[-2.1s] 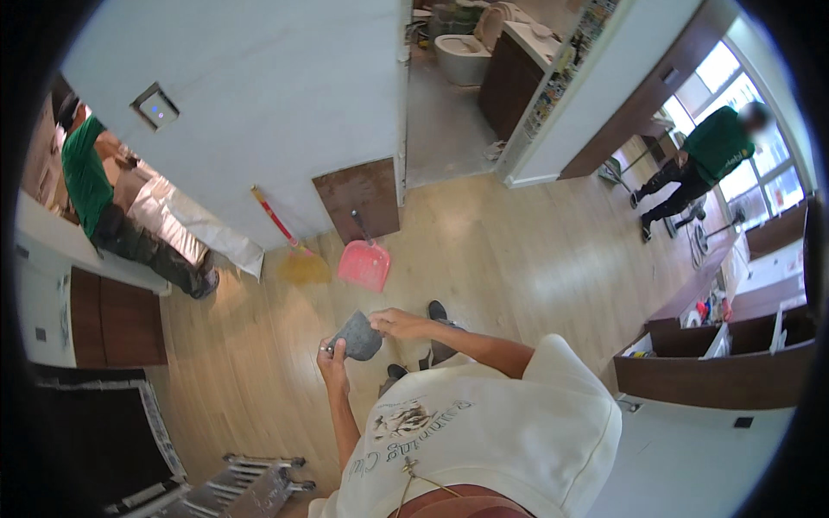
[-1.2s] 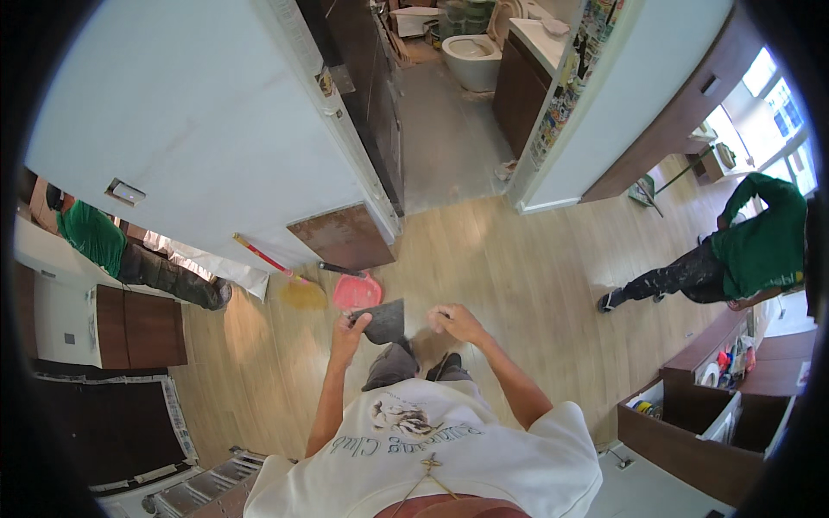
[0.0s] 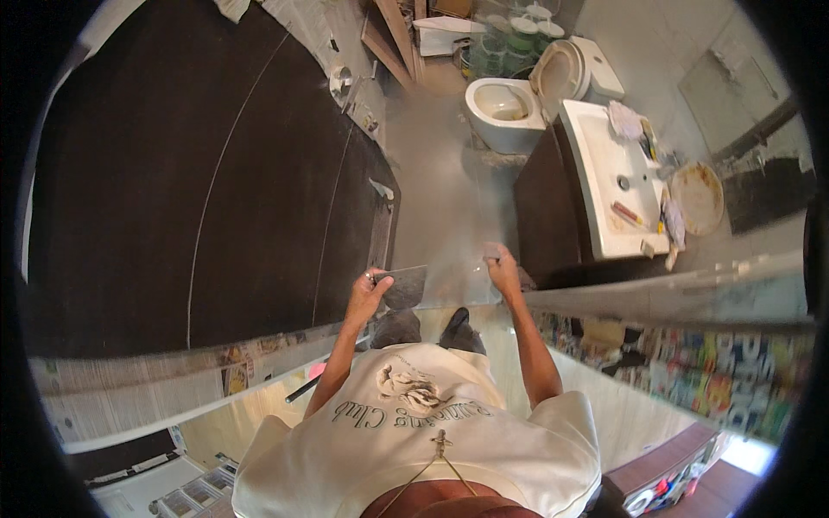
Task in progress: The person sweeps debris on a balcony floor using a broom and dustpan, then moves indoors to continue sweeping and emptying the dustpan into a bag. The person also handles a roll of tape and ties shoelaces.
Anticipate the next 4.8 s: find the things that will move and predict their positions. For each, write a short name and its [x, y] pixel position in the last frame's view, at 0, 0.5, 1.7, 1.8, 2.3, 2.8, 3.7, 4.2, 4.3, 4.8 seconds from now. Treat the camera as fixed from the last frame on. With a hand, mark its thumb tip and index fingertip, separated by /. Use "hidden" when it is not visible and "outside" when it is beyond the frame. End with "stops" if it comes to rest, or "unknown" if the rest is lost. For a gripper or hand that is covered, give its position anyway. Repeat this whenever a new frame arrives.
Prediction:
gray metal scraper: [404, 287] [417, 158] [422, 69] [421, 68] [446, 102] [431, 149] [452, 349] [431, 471] [403, 477] [288, 499]
left hand: [391, 280]/[391, 279] [401, 142]/[403, 152] [394, 67]/[406, 76] [394, 65]/[406, 74] [412, 107]/[429, 112] [398, 157]/[411, 158] [449, 384]/[444, 367] [427, 495]/[423, 480] [393, 497]/[396, 483] [271, 503]/[279, 494]
right hand: [491, 260]/[487, 247] [487, 211]/[485, 204] [487, 103]/[485, 108] [487, 107]/[486, 113] [453, 92]/[452, 93] [463, 134]/[460, 135] [395, 251]/[395, 253] [352, 420]/[355, 421] [350, 409]/[352, 409] [353, 385]/[357, 384]

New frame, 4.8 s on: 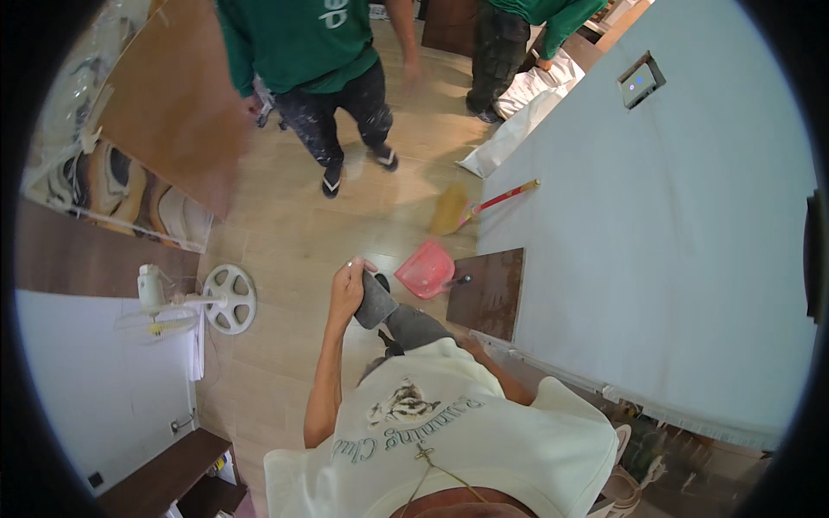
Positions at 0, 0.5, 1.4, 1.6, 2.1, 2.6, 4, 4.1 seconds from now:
gray metal scraper: [374, 300] [408, 201] [359, 42] [379, 32] outside outside outside outside
left hand: [359, 259]/[371, 274] [412, 159]/[418, 181] [358, 19]/[365, 33] [381, 13]/[386, 26] outside outside outside outside
right hand: [458, 342]/[455, 342] [446, 230]/[442, 224] [455, 111]/[455, 109] [439, 113]/[437, 115] [420, 33]/[420, 34] [391, 24]/[391, 28] [478, 12]/[482, 15] [488, 14]/[492, 17]

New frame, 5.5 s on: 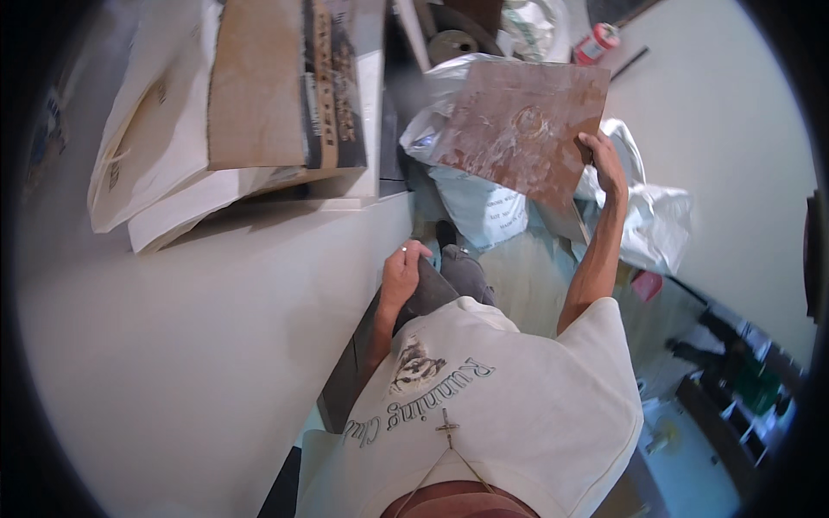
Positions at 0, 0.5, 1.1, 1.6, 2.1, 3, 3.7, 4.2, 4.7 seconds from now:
gray metal scraper: [431, 286] [430, 315] [447, 366] [509, 389] [533, 446] [593, 424] [601, 429] [664, 393] [695, 385]
dusty brown square board: [521, 129] [575, 240] [512, 363] [479, 372] [497, 363] [522, 385] [522, 385] [522, 385] hidden
left hand: [415, 243]/[427, 255] [440, 278]/[444, 287] [477, 350]/[469, 354] [539, 392]/[526, 382] [549, 451]/[538, 440] [595, 435]/[589, 425] [612, 431]/[607, 426] [675, 386]/[670, 382] [700, 380]/[698, 377]
right hand: [579, 135]/[573, 137] [594, 346]/[596, 330] [502, 408]/[503, 406] [479, 413]/[476, 410] [486, 420]/[484, 414] [466, 392]/[462, 390] [542, 416]/[540, 413] [656, 415]/[657, 409] [695, 389]/[693, 385]

